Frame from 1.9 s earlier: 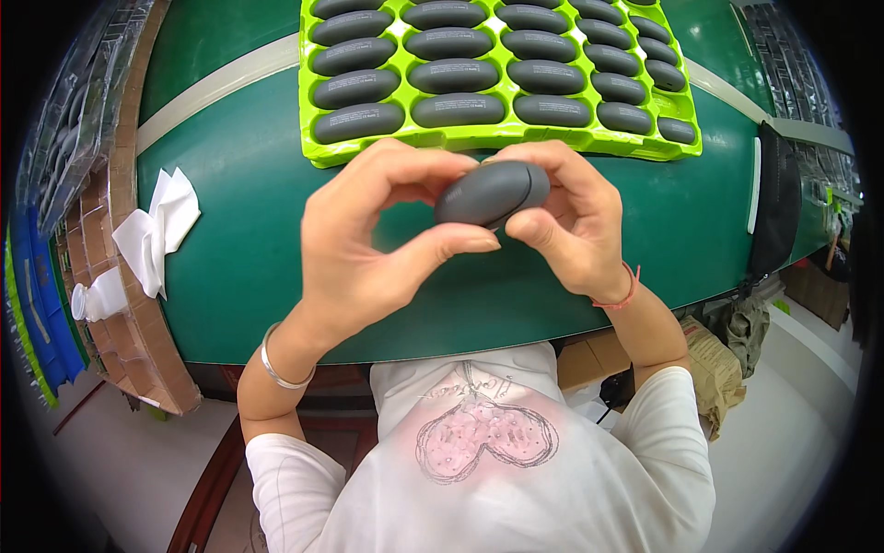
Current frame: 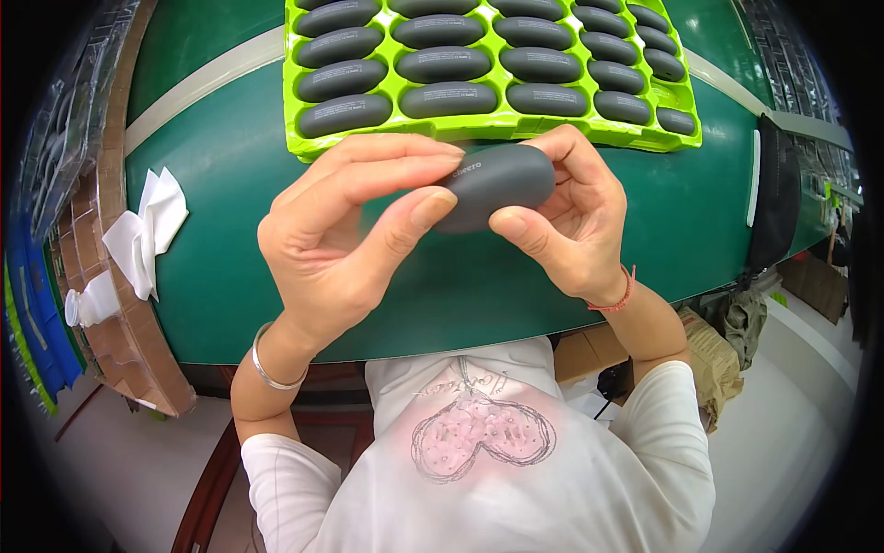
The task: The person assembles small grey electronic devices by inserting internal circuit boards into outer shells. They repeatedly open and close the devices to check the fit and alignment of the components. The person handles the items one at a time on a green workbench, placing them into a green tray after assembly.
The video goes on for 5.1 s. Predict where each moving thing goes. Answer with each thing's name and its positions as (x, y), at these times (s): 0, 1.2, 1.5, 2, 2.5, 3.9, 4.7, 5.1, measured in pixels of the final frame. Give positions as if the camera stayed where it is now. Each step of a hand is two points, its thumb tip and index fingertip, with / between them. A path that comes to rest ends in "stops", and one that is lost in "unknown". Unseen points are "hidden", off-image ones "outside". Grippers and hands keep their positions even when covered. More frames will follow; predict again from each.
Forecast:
grey oval earbud case: (495, 185) (501, 165) (488, 173) (490, 166) (482, 192) (487, 189) (491, 183) (491, 191)
left hand: (426, 196)/(432, 153) (454, 222)/(433, 144) (447, 210)/(424, 128) (476, 230)/(446, 118) (486, 239)/(467, 169) (487, 240)/(465, 192) (476, 241)/(443, 184) (482, 245)/(455, 214)
right hand: (492, 232)/(509, 167) (556, 158)/(473, 138) (505, 203)/(506, 150) (545, 155)/(473, 139) (527, 180)/(468, 158) (535, 203)/(544, 153) (519, 231)/(556, 169) (518, 234)/(550, 193)

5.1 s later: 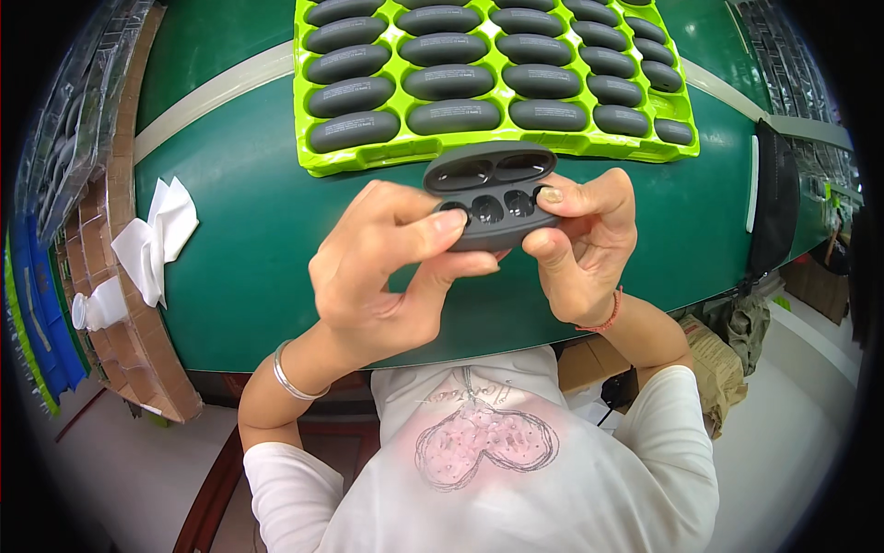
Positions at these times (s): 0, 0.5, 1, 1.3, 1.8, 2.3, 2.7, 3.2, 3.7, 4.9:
grey oval earbud case: (495, 205) (493, 200) (487, 198) (484, 201) (493, 196) (489, 191) (473, 180) (473, 184) (462, 202) (486, 253)
left hand: (486, 256)/(460, 227) (489, 257)/(424, 174) (483, 254)/(410, 128) (487, 256)/(417, 134) (474, 230)/(436, 133) (468, 217)/(433, 133) (475, 230)/(437, 158) (468, 228)/(433, 154) (425, 199)/(436, 178) (446, 227)/(455, 212)
right hand: (520, 245)/(550, 206) (519, 235)/(558, 105) (522, 225)/(534, 105) (529, 215)/(509, 117) (488, 243)/(525, 140) (484, 228)/(507, 140) (518, 173)/(467, 137) (508, 192)/(468, 137) (504, 216)/(454, 159) (510, 266)/(504, 220)

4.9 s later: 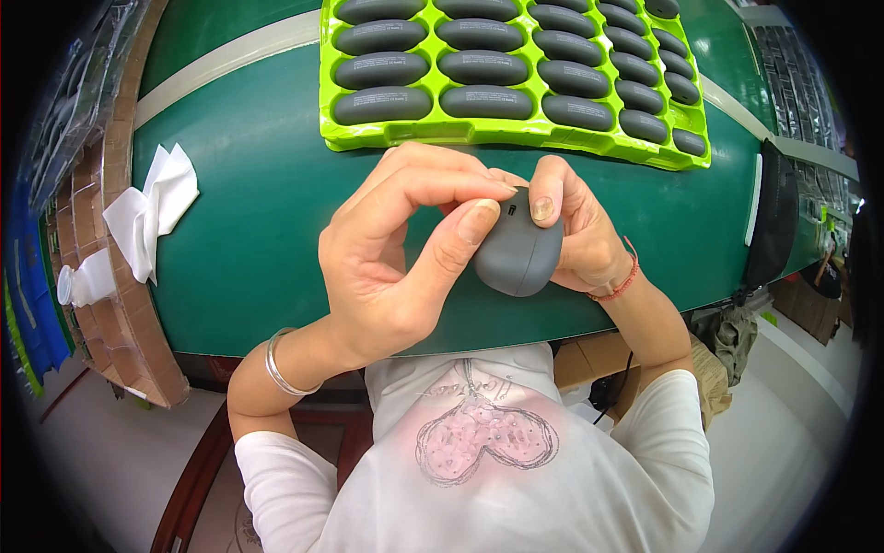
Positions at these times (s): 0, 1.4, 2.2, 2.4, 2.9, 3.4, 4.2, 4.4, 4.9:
grey oval earbud case: (518, 243) (520, 208) (502, 213) (504, 214) (512, 210) (499, 193) (516, 191) (510, 194) (512, 198)
left hand: (482, 212)/(493, 198) (490, 236)/(511, 154) (512, 253)/(493, 135) (515, 241)/(516, 160) (509, 238)/(503, 143) (495, 226)/(465, 111) (509, 232)/(482, 113) (498, 235)/(469, 108) (503, 229)/(490, 144)
right hand: (538, 258)/(534, 212) (497, 259)/(517, 189) (550, 192)/(465, 212) (552, 183)/(461, 197) (594, 178)/(447, 210) (557, 198)/(489, 153) (526, 236)/(533, 142) (561, 196)/(517, 132) (544, 206)/(496, 169)

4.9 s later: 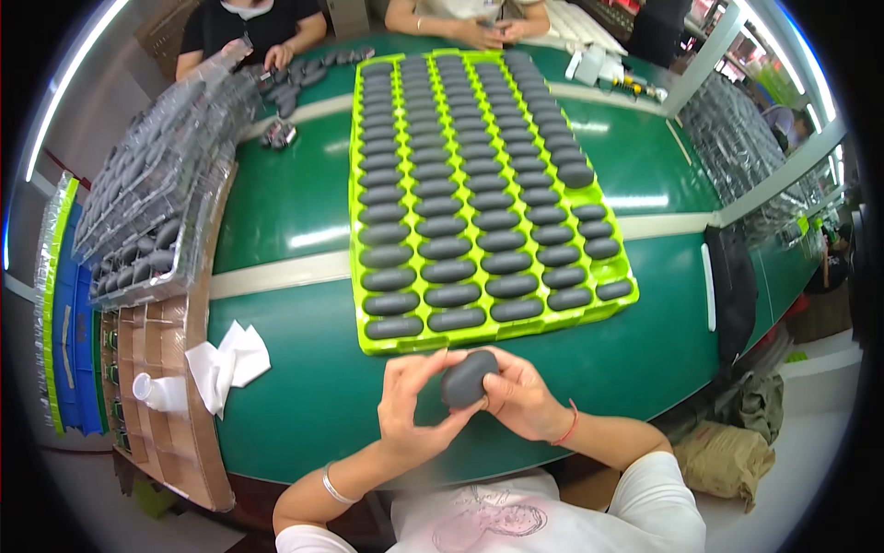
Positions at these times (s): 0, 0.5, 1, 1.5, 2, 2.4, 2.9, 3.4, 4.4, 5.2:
grey oval earbud case: (470, 379) (463, 380) (461, 377) (461, 381) (466, 372) (468, 375) (472, 364) (479, 355) (484, 372) (474, 367)
left hand: (471, 398)/(447, 354) (467, 402)/(441, 355) (470, 404)/(428, 338) (471, 404)/(436, 350) (470, 402)/(449, 356) (469, 406)/(445, 362) (468, 393)/(440, 354) (457, 388)/(443, 350) (461, 392)/(447, 357) (459, 396)/(449, 372)
right hand: (490, 380)/(461, 362) (485, 378)/(452, 370) (490, 375)/(451, 365) (488, 374)/(449, 364) (489, 382)/(481, 361) (489, 384)/(481, 363) (489, 376)/(478, 324) (483, 381)/(488, 328) (466, 409)/(489, 345) (496, 371)/(463, 336)

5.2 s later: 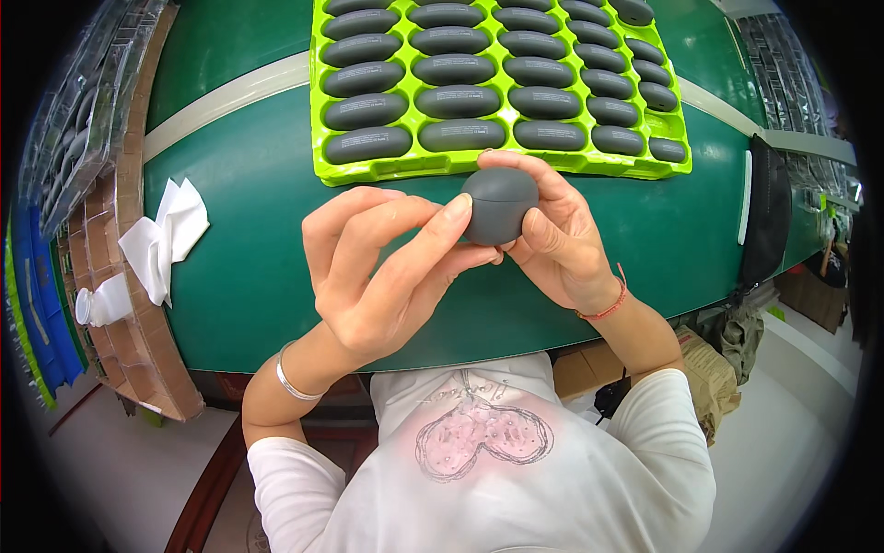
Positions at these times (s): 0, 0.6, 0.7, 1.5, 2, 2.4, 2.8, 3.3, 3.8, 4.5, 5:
grey oval earbud case: (499, 205) (500, 199) (499, 199) (629, 60) outside outside outside outside hidden hidden hidden
left hand: (468, 247)/(462, 208) (472, 240)/(459, 193) (473, 239)/(457, 189) (522, 297)/(530, 280) (524, 295)/(528, 281) (527, 293)/(531, 280) (526, 297)/(532, 284) (527, 295)/(530, 284) (527, 295)/(536, 286) (553, 326)/(535, 299) (514, 330)/(508, 315)
right hand: (536, 216)/(484, 157) (530, 214)/(493, 151) (528, 214)/(495, 150) (566, 125)/(590, 77) outside outside outside outside unknown

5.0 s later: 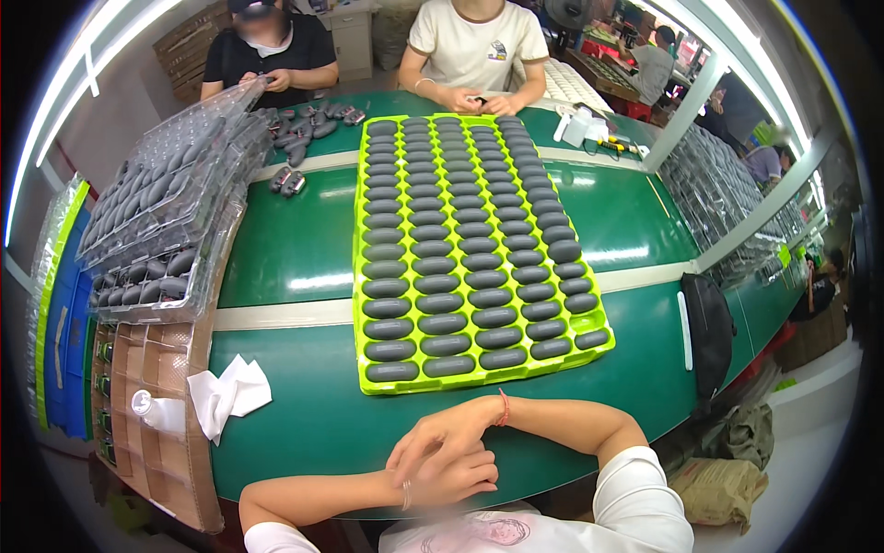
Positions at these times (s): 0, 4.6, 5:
grey case insert with circuit board: (280, 178) (291, 235) (358, 314)
left hand: (497, 487)/(491, 478) (311, 234)/(293, 221) (373, 335)/(346, 293)
right hand: (429, 483)/(401, 486) (722, 229)/(734, 166) (424, 341)/(408, 296)

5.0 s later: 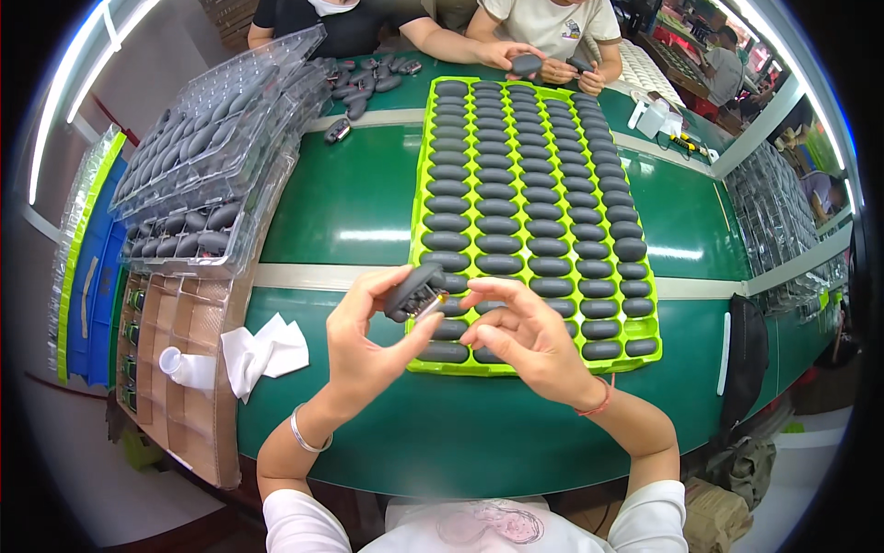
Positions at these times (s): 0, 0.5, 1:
grey case insert with circuit board: (416, 292) (473, 375) (482, 403)
left hand: (429, 316)/(407, 269) (475, 396)/(470, 364) (484, 421)/(476, 385)
right hand: (485, 333)/(474, 282) (481, 389)/(474, 350) (498, 421)/(489, 372)

